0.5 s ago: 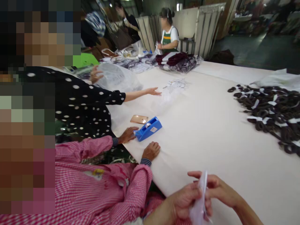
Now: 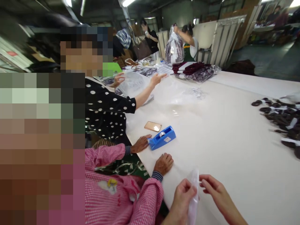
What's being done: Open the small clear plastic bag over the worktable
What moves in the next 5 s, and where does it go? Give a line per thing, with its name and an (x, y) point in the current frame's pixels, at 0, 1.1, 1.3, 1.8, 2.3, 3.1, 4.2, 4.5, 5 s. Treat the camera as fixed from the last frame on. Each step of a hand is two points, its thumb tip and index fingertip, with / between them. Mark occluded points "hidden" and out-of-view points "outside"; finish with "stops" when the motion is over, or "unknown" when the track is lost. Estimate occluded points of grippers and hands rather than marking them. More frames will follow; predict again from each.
small clear plastic bag: (193, 197) hidden hidden hidden (134, 208) (160, 194) (169, 204) (170, 203) (175, 202)
left hand: (197, 188)/(193, 193) (144, 144)/(143, 141) (124, 159)/(121, 160) unknown
right hand: (202, 180)/(198, 178) (156, 141)/(155, 141) (153, 142)/(153, 142) unknown

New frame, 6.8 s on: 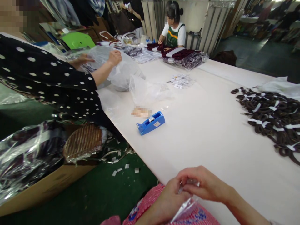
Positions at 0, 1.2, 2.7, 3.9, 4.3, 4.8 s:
small clear plastic bag: (184, 201) (183, 208) (178, 184) (177, 176) (178, 179) (169, 174)
left hand: (191, 194)/(198, 182) (193, 201)/(195, 202) (180, 179)/(186, 177) (181, 172)/(181, 166) (180, 172)/(184, 169) (170, 170)/(171, 163)
right hand: (189, 189)/(179, 188) (188, 191)/(186, 196) (199, 172)/(194, 159) (193, 164)/(192, 167) (185, 182)/(178, 173) (179, 183)/(173, 173)

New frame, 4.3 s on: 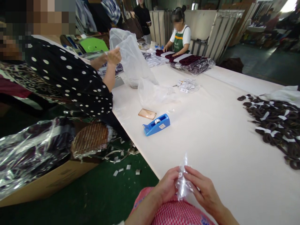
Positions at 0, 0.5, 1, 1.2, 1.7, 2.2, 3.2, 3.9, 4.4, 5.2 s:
small clear plastic bag: (183, 181) (174, 175) (168, 169) (168, 168) (162, 170) (148, 169) (142, 154) (121, 134) (123, 130) (127, 136)
left hand: (185, 174)/(189, 170) (175, 171)/(176, 164) (166, 167)/(166, 168) (166, 167)/(165, 171) (157, 168)/(159, 173) (143, 164)/(146, 165) (142, 157)/(146, 163) (119, 134)/(122, 141) (121, 130)/(123, 137) (123, 137)/(124, 141)
right hand: (190, 184)/(183, 174) (184, 185)/(178, 175) (169, 170)/(168, 168) (166, 169)/(165, 167) (162, 166)/(163, 170) (149, 162)/(151, 166) (146, 157)/(146, 154) (145, 127)/(146, 130) (135, 140)/(134, 143) (125, 138)/(126, 142)

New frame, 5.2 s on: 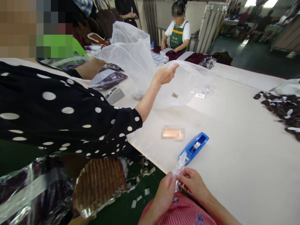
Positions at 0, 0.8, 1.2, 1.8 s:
small clear plastic bag: (179, 171) (182, 173) (183, 178) (185, 186)
left hand: (177, 176)/(178, 181) (177, 178)/(170, 163) (180, 182)/(169, 166) (184, 185)/(188, 188)
right hand: (178, 176)/(181, 181) (179, 178)/(184, 188) (182, 186)/(175, 185) (188, 179)/(176, 177)

